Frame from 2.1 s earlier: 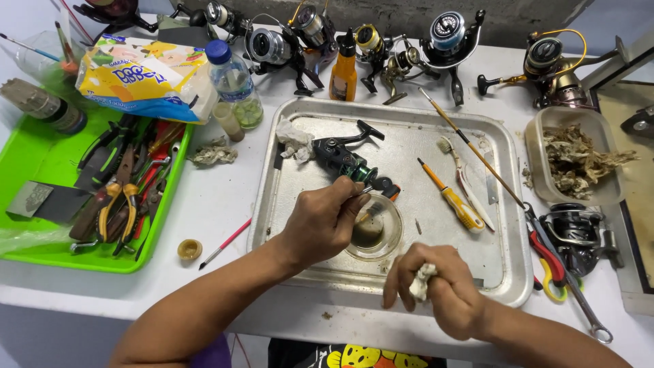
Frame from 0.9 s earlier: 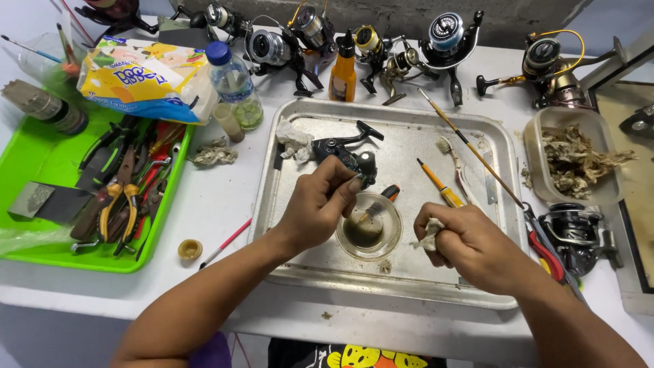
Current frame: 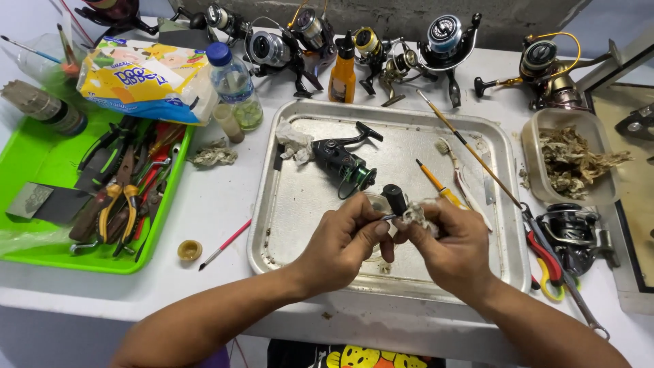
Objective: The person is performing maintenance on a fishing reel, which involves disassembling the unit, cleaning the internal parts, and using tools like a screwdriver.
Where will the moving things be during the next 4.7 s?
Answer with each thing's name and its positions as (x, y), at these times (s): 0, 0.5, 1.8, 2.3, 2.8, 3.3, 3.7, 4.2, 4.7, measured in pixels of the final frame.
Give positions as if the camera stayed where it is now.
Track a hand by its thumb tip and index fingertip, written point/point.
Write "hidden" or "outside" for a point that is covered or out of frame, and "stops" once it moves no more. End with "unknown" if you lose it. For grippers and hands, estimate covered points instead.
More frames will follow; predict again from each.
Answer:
reel crank handle with black knob: (392, 212) (399, 198) (422, 133) (402, 146) stops
crumpled dirty wiping tissue: (416, 216) (444, 208) (421, 259) stops
clear plastic cup of dirty fluid: (374, 213) (374, 213) (374, 213) (370, 226) (333, 210) (298, 202) (292, 184) (294, 168) (300, 152)
black and orange screwdriver: (391, 195) (391, 195) (391, 195) (391, 195) (381, 202) (421, 202) (420, 203) (419, 203) (415, 205)
black spinning reel body: (336, 156) (336, 156) (336, 156) (336, 156) (336, 156) (336, 156) (336, 156) (345, 157) (392, 181)
green metallic reel spool: (361, 177) (361, 177) (361, 177) (361, 177) (361, 177) (361, 177) (361, 177) (376, 166) (433, 180)
round black drag knob: (371, 181) (371, 181) (371, 181) (371, 181) (371, 181) (371, 181) (371, 181) (392, 168) (456, 179)
left hand: (388, 223)/(387, 229) (382, 224)/(370, 229) (347, 163)/(349, 151) (351, 206)/(347, 199) (315, 187)/(316, 183) (277, 178)/(275, 177) (270, 167)/(269, 165) (268, 155)/(269, 152) (273, 146)/(272, 139)
right hand: (397, 222)/(403, 226) (417, 211)/(398, 210) (432, 165)/(435, 171) (414, 168)/(427, 165) (397, 204)/(388, 189) (434, 213)/(442, 195) (364, 195)/(379, 161) (369, 180)/(387, 164) (437, 195)/(446, 165)

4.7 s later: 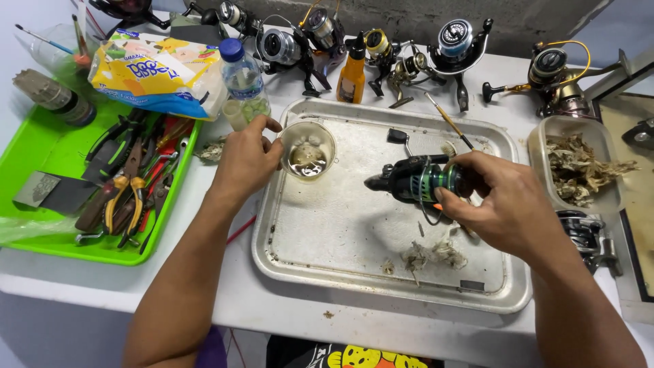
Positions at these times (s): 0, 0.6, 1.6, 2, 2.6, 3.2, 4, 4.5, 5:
black spinning reel body: (401, 181) (391, 213) (363, 226) (362, 228) (362, 228) (361, 228) (361, 223) stops
green metallic reel spool: (440, 182) (426, 212) (392, 226) (390, 230) (391, 230) (388, 230) (388, 224) stops
round black drag knob: (463, 182) (444, 211) (408, 223) (406, 229) (407, 229) (406, 229) (403, 224) stops
left hand: (280, 143)/(280, 136) (383, 248)/(379, 176) (375, 254)/(381, 214) (374, 253)/(377, 216) (373, 252)/(376, 213) (370, 253)/(376, 209) (372, 251)/(381, 202) (366, 238)/(380, 204) (366, 243)/(380, 202)
right hand: (442, 197)/(452, 168) (419, 231)/(423, 197) (420, 224)/(419, 219) (412, 232)/(409, 220) (412, 226)/(410, 225) (413, 223)/(408, 232) (415, 228)/(413, 218) (408, 234)/(412, 222) (407, 229)/(411, 218)

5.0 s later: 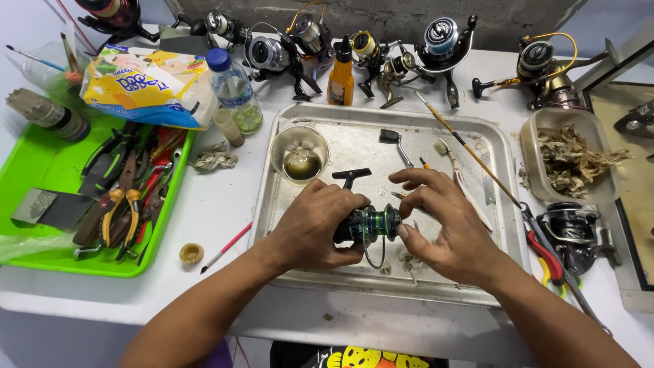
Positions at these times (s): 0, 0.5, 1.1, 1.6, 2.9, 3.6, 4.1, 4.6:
right hand: (398, 228)/(402, 217) (406, 229)/(404, 218) (405, 230)/(404, 214) (409, 221)/(405, 227) (407, 228)/(403, 220) (408, 223)/(408, 234) (411, 224)/(404, 231) (415, 220)/(408, 227)

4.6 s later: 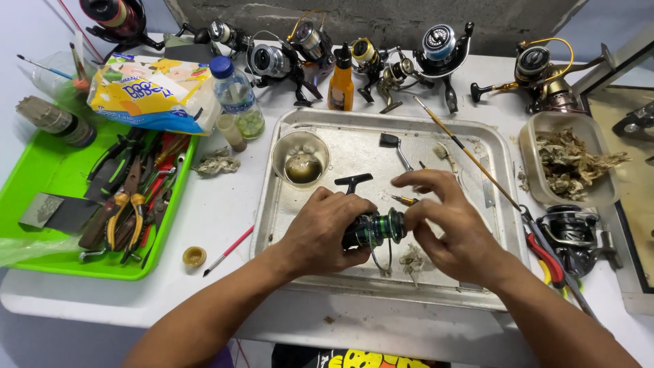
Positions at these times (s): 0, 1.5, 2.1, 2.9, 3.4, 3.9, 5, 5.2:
green metallic reel spool: (385, 227) (384, 224) (405, 214) (446, 198) (437, 236) (437, 220) (441, 226) (441, 227)
round black drag knob: (402, 225) (399, 222) (427, 209) hidden hidden hidden hidden hidden
left hand: (367, 245)/(378, 208) (369, 249)/(375, 203) (379, 249)/(373, 194) (377, 269)/(374, 220) (381, 269)/(377, 228) (374, 270)/(363, 228) (366, 268)/(365, 234) (364, 266)/(360, 229)
right hand: (414, 222)/(407, 229) (409, 224)/(409, 220) (411, 226)/(407, 190) (443, 170)/(414, 191) (426, 203)/(400, 232) (423, 186)/(400, 210) (431, 194)/(410, 222) (433, 197)/(412, 221)

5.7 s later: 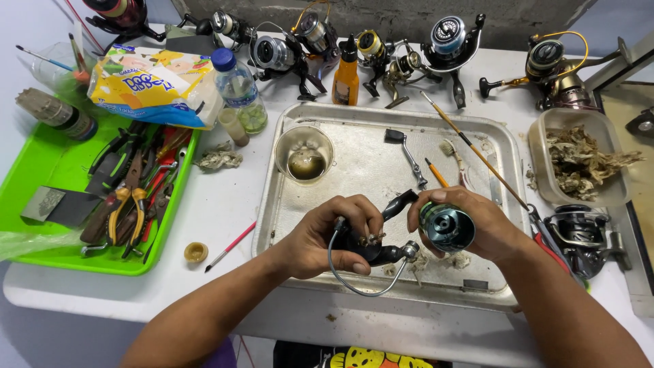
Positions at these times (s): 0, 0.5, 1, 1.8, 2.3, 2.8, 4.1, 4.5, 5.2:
green metallic reel spool: (447, 227) (445, 227) (449, 216) (423, 212) (418, 225) (389, 235) (373, 233) (360, 206) (328, 195)
round black drag knob: hidden hidden hidden hidden hidden hidden (431, 246) (432, 215) (353, 137)
left hand: (371, 267)/(363, 233) (371, 266)/(363, 236) (371, 254)/(367, 213) (373, 247)/(393, 214) (377, 260)/(394, 203) (389, 259)/(389, 213) (357, 244)/(377, 218) (351, 234)/(367, 191) (347, 209)/(342, 168)
right hand: (440, 197)/(418, 217) (438, 197)/(417, 218) (439, 182)/(416, 214) (424, 173)/(402, 200) (413, 183)/(392, 218) (408, 189)/(381, 226) (391, 263)/(394, 222) (409, 221)/(402, 201) (349, 143)/(358, 124)

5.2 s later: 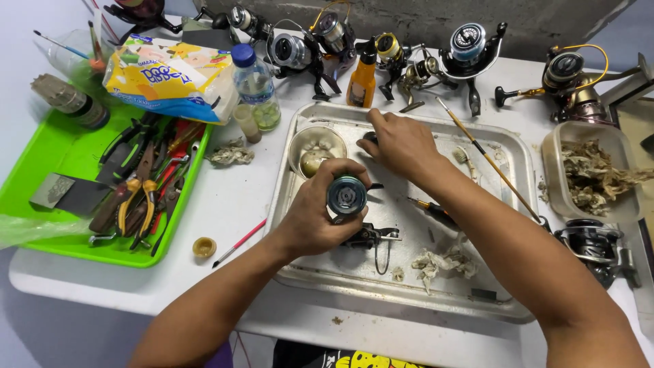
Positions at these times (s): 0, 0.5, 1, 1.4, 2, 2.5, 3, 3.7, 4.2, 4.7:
black spinning reel body: (364, 235) (353, 238) (385, 233) (399, 222) (409, 224) (412, 207) (404, 206) (406, 207) (405, 202) (412, 205)
green metallic reel spool: (346, 196) (338, 181) (357, 202) (346, 195) (348, 197) (340, 186) (336, 183) (343, 190) (348, 188) (358, 194)
left hand: (364, 211)/(363, 170) (358, 197)/(346, 153) (370, 221)/(374, 177) (371, 215)/(372, 176) (377, 227)/(373, 172) (375, 210)/(361, 161) (370, 192)/(357, 169) (372, 197)/(366, 179) (377, 203)/(368, 180) (361, 192)/(369, 179)
right hand: (365, 145)/(374, 126) (364, 251)/(367, 229) (394, 212)/(393, 224) (417, 196)/(408, 209) (429, 190)/(411, 205) (463, 164)/(405, 176) (456, 196)/(395, 177) (436, 185)/(401, 172) (434, 178)/(411, 168) (439, 175)/(415, 168)

